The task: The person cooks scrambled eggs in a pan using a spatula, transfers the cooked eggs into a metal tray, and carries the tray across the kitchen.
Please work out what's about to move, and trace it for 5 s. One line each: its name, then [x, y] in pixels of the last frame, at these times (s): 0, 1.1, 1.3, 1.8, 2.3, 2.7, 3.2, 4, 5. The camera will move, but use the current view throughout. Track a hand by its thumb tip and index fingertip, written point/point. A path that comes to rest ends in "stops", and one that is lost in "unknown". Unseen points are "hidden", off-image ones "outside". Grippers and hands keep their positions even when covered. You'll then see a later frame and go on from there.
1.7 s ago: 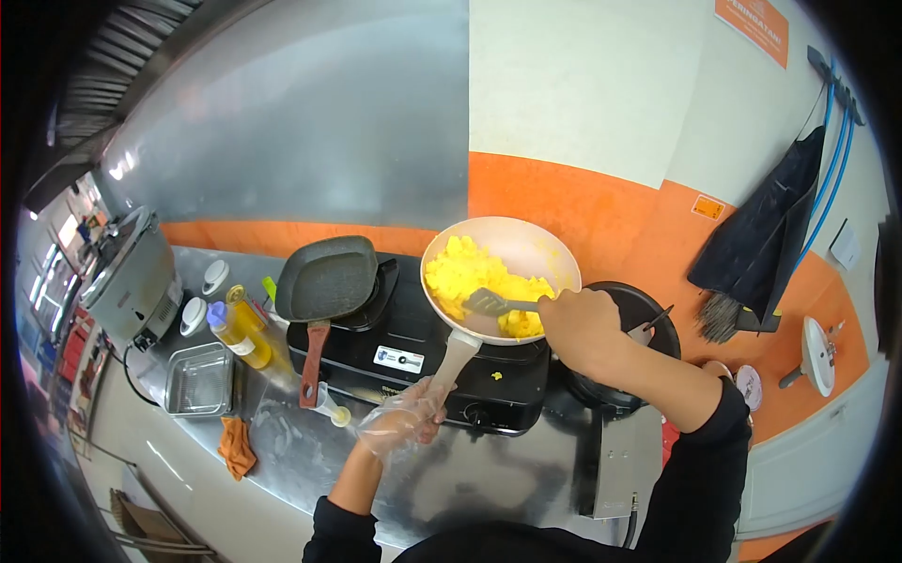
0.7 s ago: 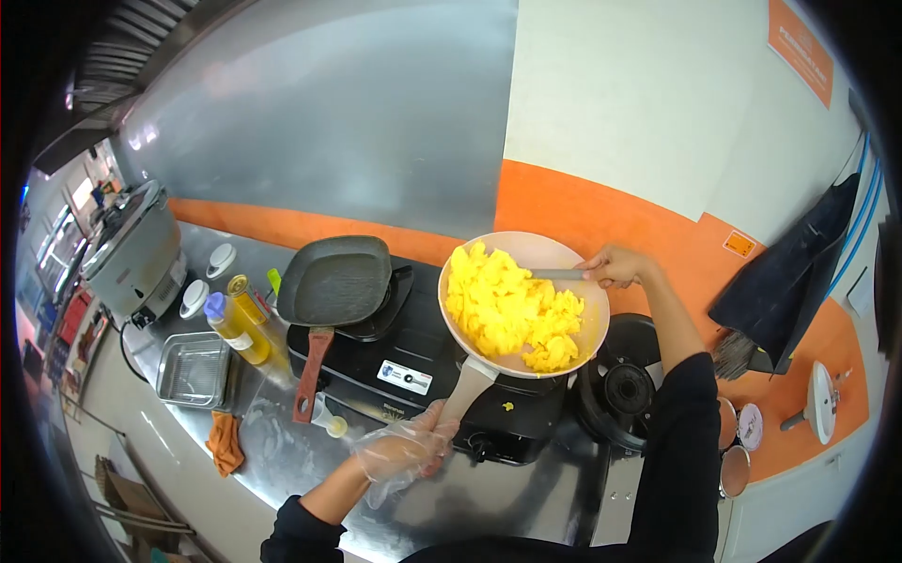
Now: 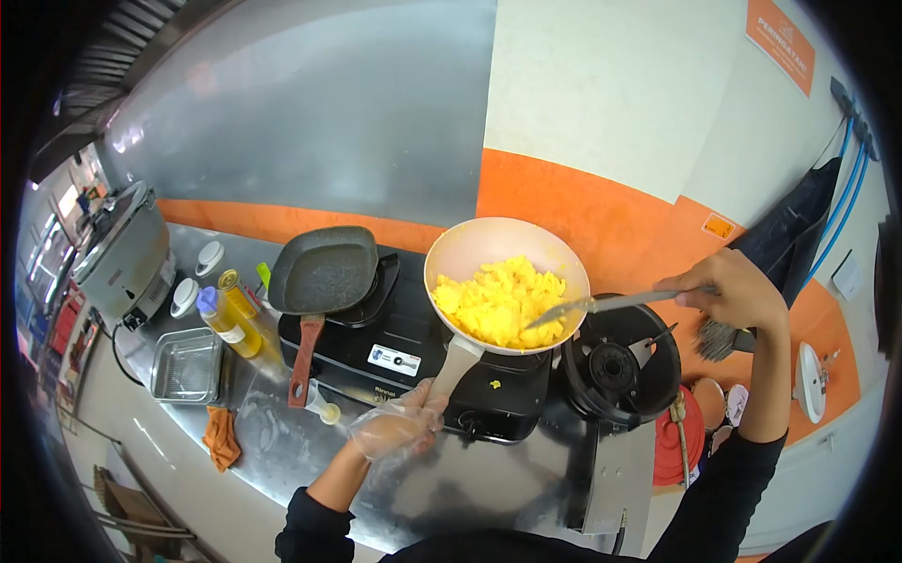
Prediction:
beige frying pan: [506, 286] [506, 288] [509, 289] [507, 288] [505, 288] [506, 293] [486, 296] [177, 395] [118, 362]
gray slotted spatula: [609, 303] [532, 276] [549, 321] [577, 274] [540, 293] [600, 320] [472, 311] [177, 414] [112, 379]
scrambled eggs: [500, 303] [498, 295] [503, 294] [499, 291] [498, 304] [498, 309] [483, 312] [188, 416] [124, 373]
left hand: [446, 403]/[442, 388] [441, 410]/[445, 396] [439, 411]/[445, 396] [450, 401]/[444, 398] [449, 400]/[445, 400] [443, 398]/[454, 403] [462, 386]/[465, 413] [251, 551]/[257, 493] [150, 448]/[159, 444]
right hand: [682, 302]/[664, 285] [572, 298]/[555, 279] [606, 348]/[586, 326] [606, 279]/[613, 280] [594, 327]/[584, 302] [630, 378]/[635, 347] [466, 380]/[458, 369] [228, 517]/[233, 499] [129, 431]/[131, 425]

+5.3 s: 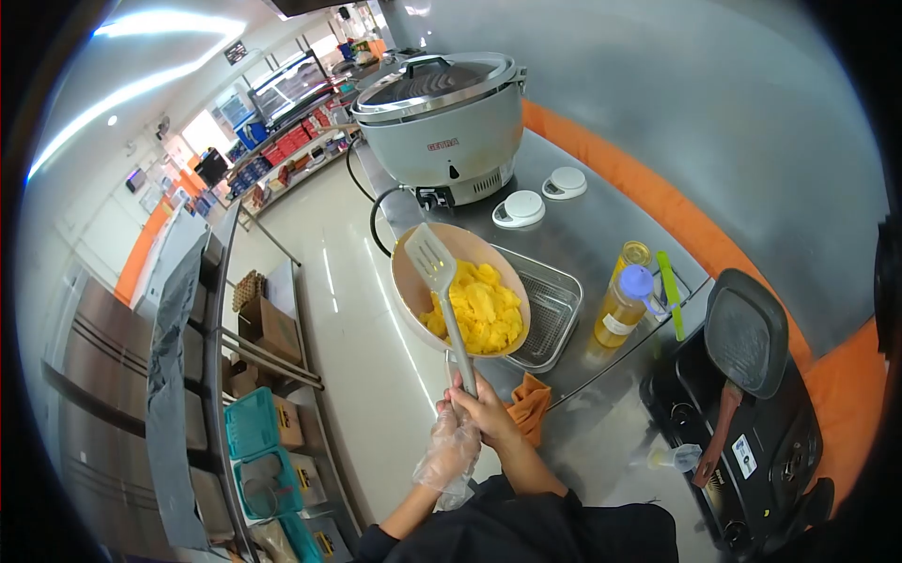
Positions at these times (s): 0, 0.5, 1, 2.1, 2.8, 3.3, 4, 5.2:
beige frying pan: [461, 290] [472, 268] [471, 273] [495, 269] [512, 261] [504, 261] [518, 258] [526, 243]
gray slotted spatula: [448, 310] [449, 268] [466, 282] [518, 291] [536, 287] [530, 287] [543, 289] [551, 282]
scrambled eggs: [475, 307] [479, 291] [491, 296] [506, 305] [511, 302] [510, 304] [510, 306] [512, 315]
left hand: [470, 422]/[453, 402] [424, 370]/[430, 375] [460, 398]/[462, 387] [511, 419]/[501, 406] [520, 425]/[517, 410] [509, 426]/[502, 410] [511, 430]/[510, 414] [526, 434]/[528, 417]
right hand: [449, 391]/[455, 384] [419, 349]/[427, 342] [449, 365]/[455, 358] [505, 377]/[504, 368] [518, 374]/[518, 366] [515, 371]/[514, 365] [524, 371]/[523, 366] [523, 373]/[521, 369]

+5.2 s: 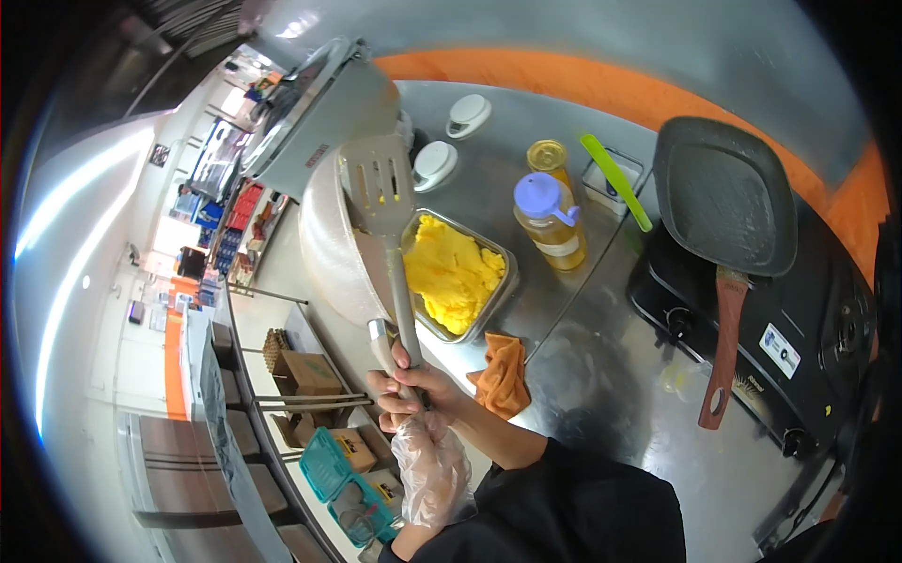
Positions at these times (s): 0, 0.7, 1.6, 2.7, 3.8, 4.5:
beige frying pan: [345, 239] [299, 295] [303, 273] [228, 323] hidden [872, 334]
gray slotted spatula: [396, 262] [281, 368] [319, 281] [547, 471] hidden hidden
left hand: [437, 430]/[432, 412] [369, 460]/[330, 438] [384, 431]/[364, 417] [343, 534]/[322, 495] unknown
right hand: [400, 372]/[401, 366] [342, 436]/[334, 421] [388, 321]/[359, 292] [540, 525]/[560, 513] unknown

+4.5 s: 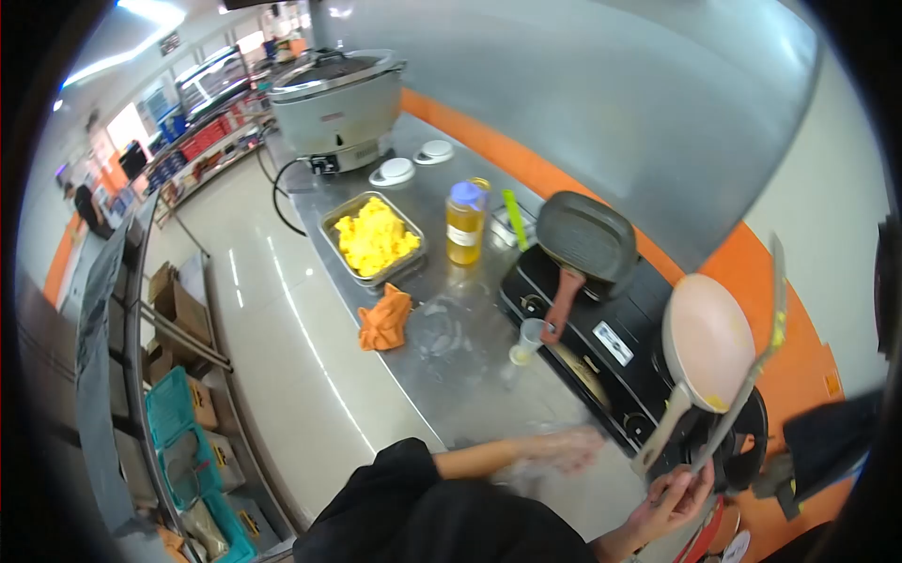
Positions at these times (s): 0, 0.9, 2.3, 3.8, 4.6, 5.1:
gray slotted spatula: [753, 374] [376, 250] [360, 222] [334, 223] [339, 218] [344, 214]
left hand: [595, 436]/[599, 440] [338, 268]/[341, 266] stops
right hand: [685, 474]/[702, 456] [394, 283]/[393, 264] [387, 237]/[382, 220] [367, 234]/[357, 221] [370, 230]/[361, 220] [383, 229]/[373, 216]

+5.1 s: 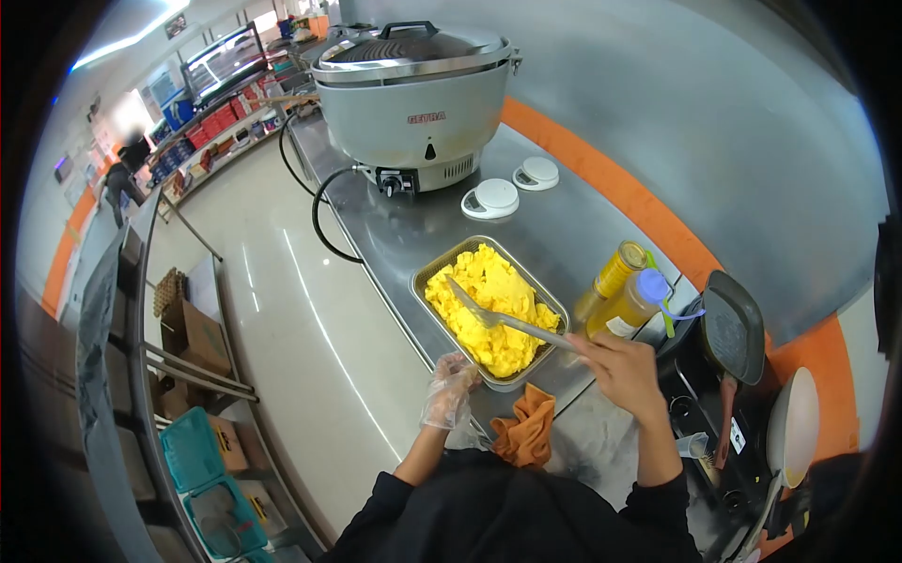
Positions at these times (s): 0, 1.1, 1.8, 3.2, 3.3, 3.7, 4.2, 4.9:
gray slotted spatula: [513, 322] [538, 333] [542, 374] [521, 304] [520, 301] [551, 338] [581, 352] [591, 365]
right hand: [587, 361]/[573, 340] [605, 372]/[596, 347] [586, 413]/[587, 394] [549, 329]/[552, 318] [554, 338]/[555, 328] [579, 400]/[582, 383] [612, 399]/[609, 374] [633, 400]/[628, 382]

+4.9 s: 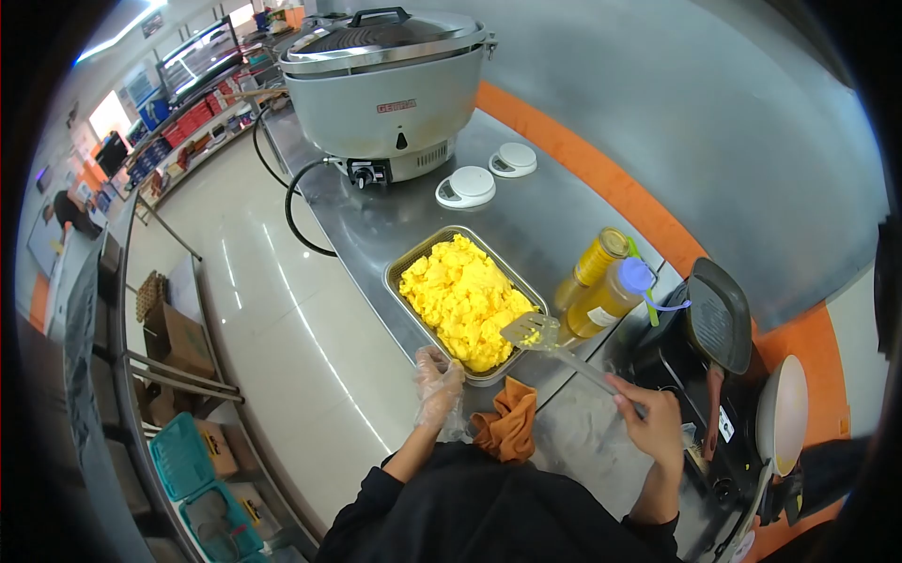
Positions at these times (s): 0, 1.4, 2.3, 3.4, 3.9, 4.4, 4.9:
gray slotted spatula: [572, 360] [569, 374] [507, 363] [790, 458] [792, 476] hidden hidden
rectangular metal tray: [465, 303] [465, 303] [465, 303] [465, 303] [465, 303] [465, 303] [448, 314]
scrambled eggs: [465, 301] [465, 301] [465, 301] [465, 301] [465, 301] [465, 301] [448, 314]
left hand: [452, 362]/[439, 355] [447, 361]/[436, 355] [446, 366]/[437, 358] [450, 396]/[434, 383] [423, 411]/[415, 401] [445, 363]/[445, 362] [386, 335]/[389, 323]
right hand: [616, 396]/[611, 378] [610, 406]/[608, 388] [533, 420]/[534, 397] [761, 493]/[770, 487] [784, 499]/[797, 491] [531, 271]/[527, 271] [503, 300]/[495, 305]

